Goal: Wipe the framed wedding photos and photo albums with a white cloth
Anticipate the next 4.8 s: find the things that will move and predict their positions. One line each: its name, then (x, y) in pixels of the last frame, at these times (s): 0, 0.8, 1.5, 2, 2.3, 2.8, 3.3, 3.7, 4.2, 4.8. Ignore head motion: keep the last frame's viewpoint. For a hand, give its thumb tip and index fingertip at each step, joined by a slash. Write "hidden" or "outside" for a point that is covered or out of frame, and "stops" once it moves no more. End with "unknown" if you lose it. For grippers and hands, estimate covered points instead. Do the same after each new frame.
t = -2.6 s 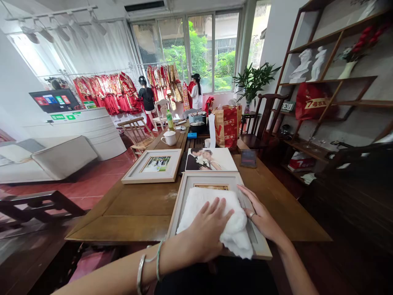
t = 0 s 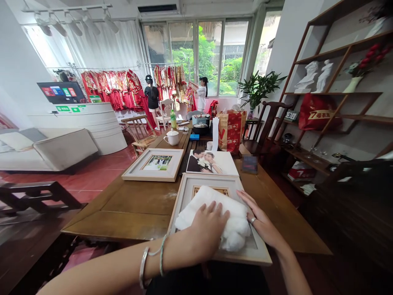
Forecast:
white cloth: (214, 216) (217, 217) (206, 192) (200, 224) (194, 251) (192, 181) (183, 241) (188, 206) (178, 221) (195, 196)
left hand: (217, 240)/(229, 214) (222, 240)/(230, 211) (207, 202)/(217, 186) (204, 240)/(215, 216) (201, 257)/(211, 235) (195, 190)/(204, 175) (179, 266)/(200, 229) (187, 223)/(201, 198) (176, 242)/(193, 214) (192, 214)/(207, 189)

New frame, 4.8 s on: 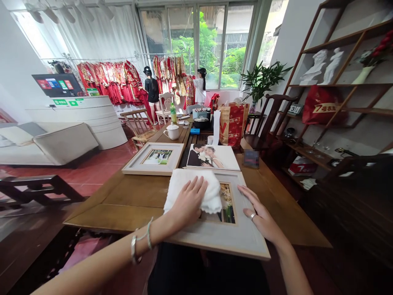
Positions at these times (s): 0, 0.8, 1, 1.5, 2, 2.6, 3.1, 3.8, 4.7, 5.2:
white cloth: (193, 190) (198, 224) (197, 188) (208, 225) (205, 199) (215, 243) (207, 182) (225, 237) (215, 201) (218, 224)
left hand: (191, 208)/(207, 183) (191, 255)/(212, 213) (195, 204)/(207, 182) (212, 248)/(225, 219) (208, 211)/(217, 192) (222, 277)/(235, 236) (210, 194)/(218, 176) (235, 269)/(242, 229) (221, 220)/(228, 201) (230, 233)/(230, 212)

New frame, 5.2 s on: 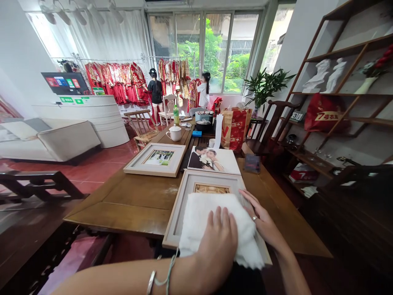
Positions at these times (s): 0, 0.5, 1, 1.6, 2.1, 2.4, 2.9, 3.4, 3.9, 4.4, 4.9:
white cloth: (219, 227) (196, 188) (189, 220) (193, 208) (217, 204) (218, 184) (229, 251) (222, 190) (233, 254) (222, 190) (221, 196)
left hand: (231, 236)/(232, 215) (200, 198)/(207, 183) (185, 237)/(204, 212) (196, 224)/(209, 204) (221, 220)/(232, 197) (223, 198)/(231, 179) (244, 272)/(251, 244) (225, 204)/(234, 184) (252, 286)/(258, 256) (222, 207)/(236, 189) (224, 211)/(237, 195)

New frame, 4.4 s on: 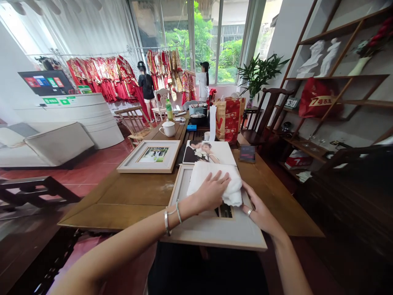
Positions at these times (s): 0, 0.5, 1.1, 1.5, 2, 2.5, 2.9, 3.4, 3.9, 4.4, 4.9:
white cloth: (216, 183) (215, 188) (219, 230) (203, 213) (224, 235) (230, 252) (213, 208) (202, 216) (188, 196) (182, 211) (185, 193)
left hand: (217, 199)/(230, 181) (219, 203)/(231, 186) (229, 251)/(234, 220) (213, 233)/(221, 205) (237, 265)/(237, 221) (253, 263)/(250, 241) (221, 230)/(226, 198) (208, 236)/(223, 211) (185, 214)/(203, 191) (181, 234)/(201, 210) (184, 212)/(201, 188)
right hand: (240, 203)/(238, 180) (241, 198)/(239, 180) (238, 201)/(233, 183) (238, 201)/(229, 188) (238, 201)/(227, 190) (239, 197)/(229, 187) (237, 201)/(230, 188) (238, 202)/(229, 188) stops

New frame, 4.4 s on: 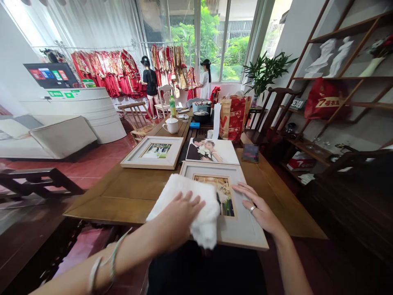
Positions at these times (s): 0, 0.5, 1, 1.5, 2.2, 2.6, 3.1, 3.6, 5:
white cloth: (187, 206) (190, 189) (194, 231) (190, 173) (188, 205) (188, 181) (221, 230) (208, 208) (222, 171)
left hand: (186, 229)/(205, 206) (188, 208)/(206, 185) (185, 256)/(218, 221) (189, 187)/(201, 167) (178, 229)/(203, 198) (185, 200)/(200, 178) (221, 260)/(242, 221) (214, 230)/(222, 203) (224, 181)/(233, 175)

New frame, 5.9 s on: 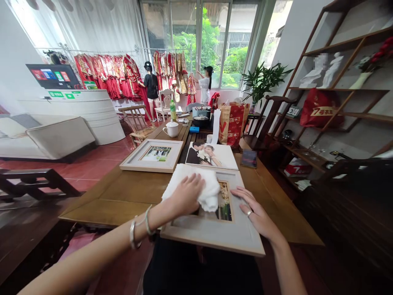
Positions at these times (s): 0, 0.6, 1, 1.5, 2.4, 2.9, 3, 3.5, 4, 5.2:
white cloth: (192, 186) (186, 247) (193, 181) (201, 243) (231, 248) (208, 208) (207, 192) (221, 175) (216, 232) (209, 180)
left hand: (192, 202)/(205, 183) (170, 292)/(203, 236) (194, 194)/(203, 173) (199, 287)/(223, 236) (230, 292)/(257, 252) (212, 226)/(224, 203) (208, 209)/(220, 188) (220, 187)/(233, 177) (215, 261)/(237, 229) (211, 192)/(221, 173)

